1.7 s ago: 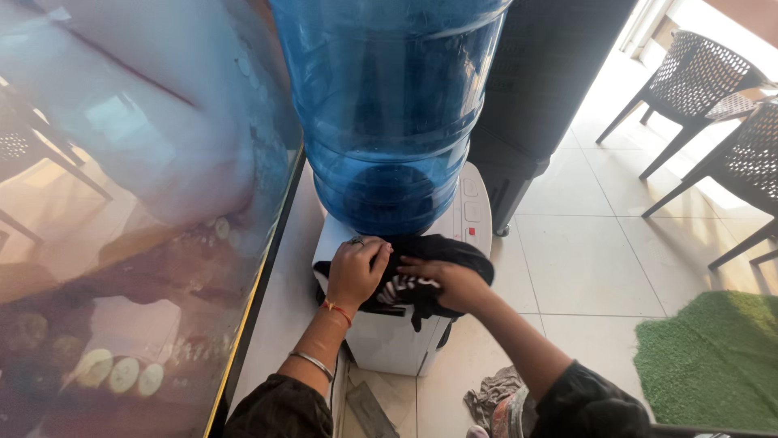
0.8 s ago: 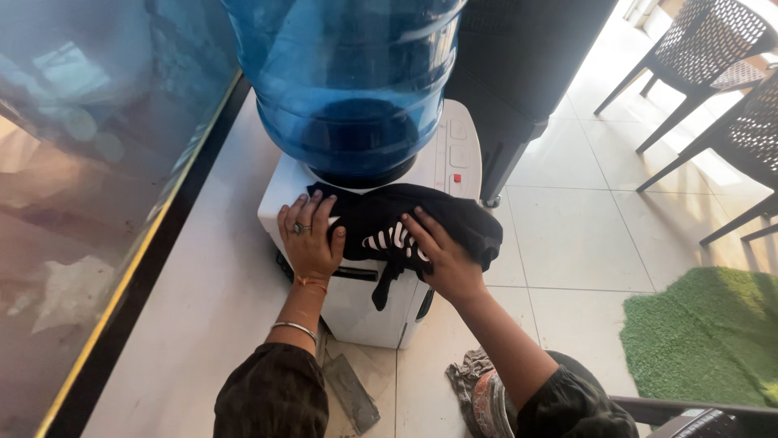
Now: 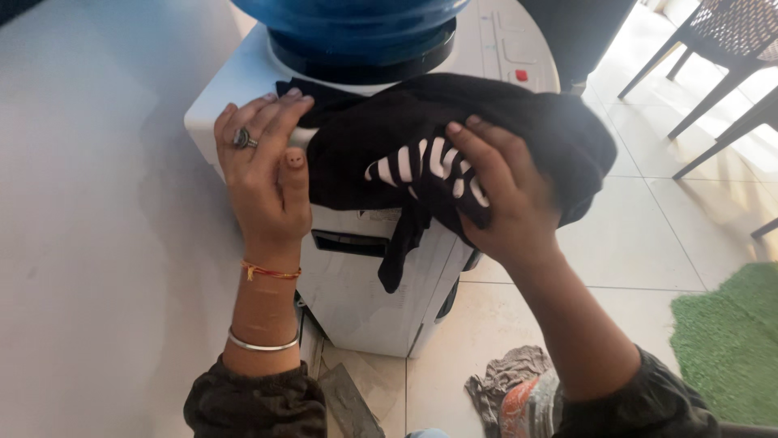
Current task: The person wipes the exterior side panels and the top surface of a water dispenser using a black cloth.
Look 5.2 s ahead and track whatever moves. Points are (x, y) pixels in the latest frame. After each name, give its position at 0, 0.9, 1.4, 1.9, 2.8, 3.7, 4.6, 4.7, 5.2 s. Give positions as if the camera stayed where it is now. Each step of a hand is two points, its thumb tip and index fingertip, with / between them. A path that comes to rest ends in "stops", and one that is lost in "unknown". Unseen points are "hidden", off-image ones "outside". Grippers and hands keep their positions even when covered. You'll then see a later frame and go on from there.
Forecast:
black cloth with red and white print: (444, 146) (393, 309) (450, 167) (340, 273) (397, 160) (343, 251) (302, 242) (311, 267) (338, 247)
left hand: (294, 150)/(310, 105) outside/(237, 20) unknown
right hand: (443, 174)/(454, 129) (400, 310)/(393, 293) (450, 209)/(461, 153) (357, 285)/(324, 264) (507, 191)/(527, 157) (392, 217)/(431, 156) (394, 215)/(433, 159) stops

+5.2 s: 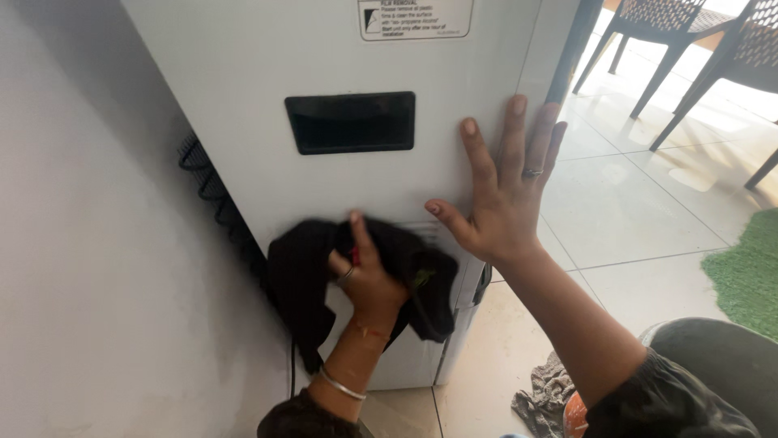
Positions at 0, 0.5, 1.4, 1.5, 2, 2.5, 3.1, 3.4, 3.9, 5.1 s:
black cloth with red and white print: (359, 274) (372, 303) (277, 211) (286, 238) (370, 356) (434, 346) (542, 184) (415, 208) outside (335, 134)
left hand: (412, 251)/(351, 215) (427, 295)/(405, 264) (313, 180)/(241, 155) (324, 201)/(254, 191) (413, 327)/(383, 310) (413, 275)/(385, 250) (437, 169)/(424, 145) (400, 245)/(344, 194) (404, 248)/(357, 207) (359, 281)/(351, 261)
right hand: (430, 207)/(469, 127) (424, 214)/(461, 128) (416, 196)/(435, 132) (417, 190)/(437, 129) (421, 143)/(413, 134) (420, 188)/(451, 124) (565, 190)/(621, 144) (418, 215)/(401, 203) (303, 29)/outside (282, 158)/(256, 128)

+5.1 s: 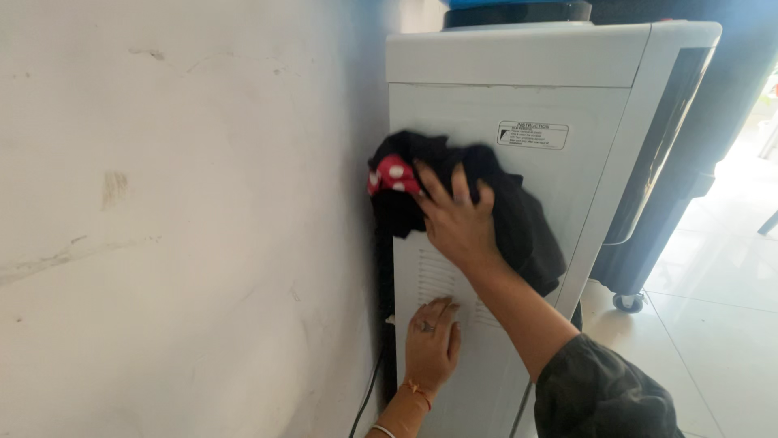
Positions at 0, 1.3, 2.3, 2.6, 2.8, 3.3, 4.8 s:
black cloth with red and white print: (468, 204) (495, 379) (444, 366) outside outside (516, 376) (575, 129)
left hand: (454, 326)/(452, 306) (458, 280)/(453, 254) (514, 284)/(515, 246) (518, 289)/(515, 249) (519, 287)/(516, 248) (509, 299)/(508, 256) (524, 307)/(506, 257)
right hand: (429, 212)/(419, 190) (490, 396)/(472, 377) (398, 370)/(403, 343) outside/(407, 437) outside (495, 383)/(490, 367) (493, 138)/(513, 110)

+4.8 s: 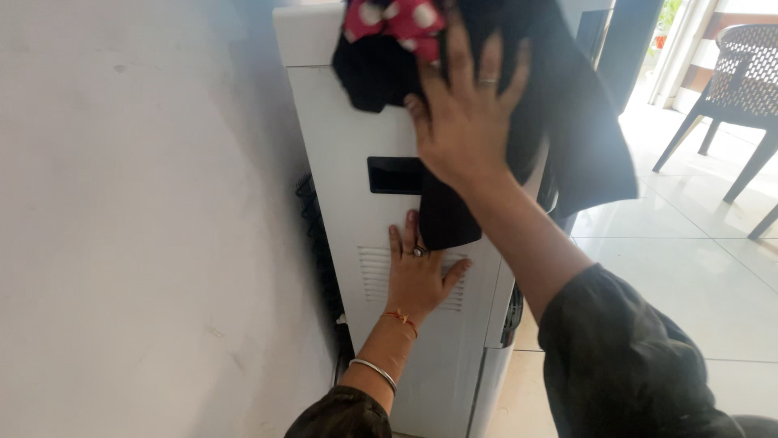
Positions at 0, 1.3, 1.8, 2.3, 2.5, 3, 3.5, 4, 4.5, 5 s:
black cloth with red and white print: (492, 79) (454, 263) (386, 190) (471, 216) (448, 287) (440, 361) (458, 397) (487, 165) (601, 32) (575, 140)
left hand: (468, 264)/(447, 218) (399, 285)/(398, 277) (346, 263)/(332, 240) (394, 194)/(370, 148) (476, 219)/(488, 175) (491, 224)/(493, 175) (482, 232)/(481, 186) (444, 205)/(409, 153) (489, 229)/(479, 178) (493, 219)/(482, 164)
right hand: (413, 97)/(429, 63) (441, 284)/(439, 273) (373, 203)/(356, 196) (449, 234)/(450, 222) (409, 281)/(416, 259) (398, 380)/(385, 372) (464, 401)/(434, 395) (470, 191)/(471, 171) (565, 23)/outside (547, 160)/(542, 149)

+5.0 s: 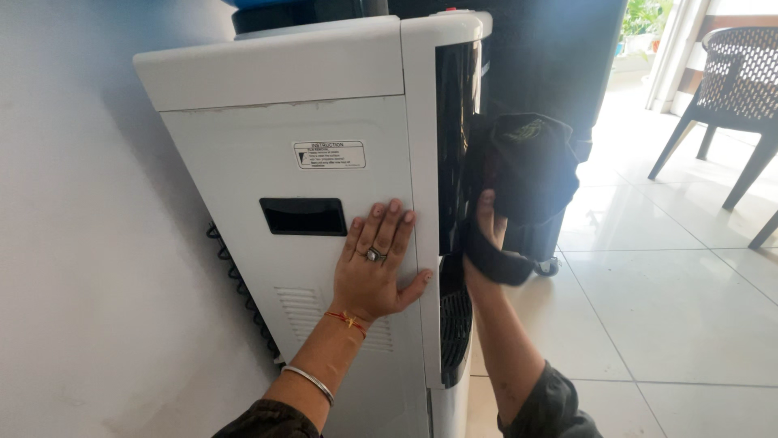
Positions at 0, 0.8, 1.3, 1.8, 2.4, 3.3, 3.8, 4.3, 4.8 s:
black cloth with red and white print: (517, 176) (510, 205) (524, 357) (477, 308) (465, 338) (465, 241) (491, 353) (486, 358) (475, 428)
left hand: (427, 266)/(407, 213) (416, 257)/(403, 210) (405, 264)/(397, 223) (407, 272)/(397, 232) (409, 272)/(396, 231) unknown
right hand: (487, 199)/(488, 184) (469, 196)/(485, 175) (497, 354)/(505, 343) (475, 302)/(467, 291) (456, 352)/(457, 325) (454, 234)/(447, 239) (479, 362)/(463, 344) (472, 365)/(474, 342) (480, 411)/(475, 399)

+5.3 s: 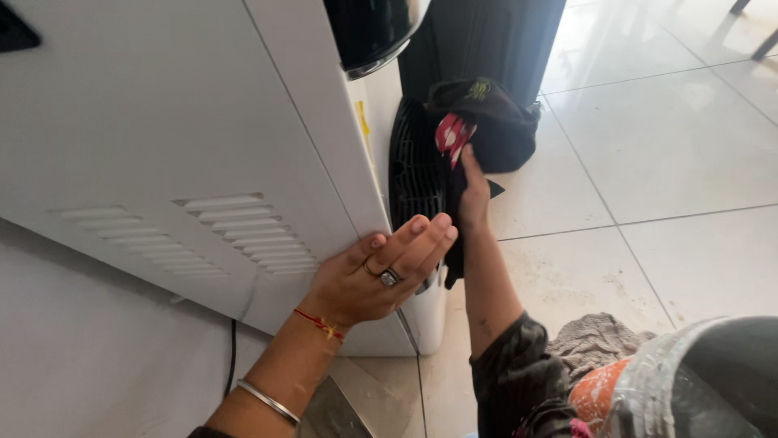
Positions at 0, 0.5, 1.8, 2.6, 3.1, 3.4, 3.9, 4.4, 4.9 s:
black cloth with red and white print: (480, 128) (461, 176) (238, 158) hidden outside outside (134, 204) outside hidden
left hand: (429, 258)/(450, 226) (426, 250)/(441, 215) (318, 298)/(236, 170) unknown
right hand: (471, 147)/(449, 138) (440, 171)/(424, 175) (273, 255)/(257, 203) (307, 269)/(339, 162) (339, 221)/(371, 149) (330, 219)/(352, 150) (326, 221)/(344, 146) (333, 219)/(370, 150) (321, 234)/(348, 172)

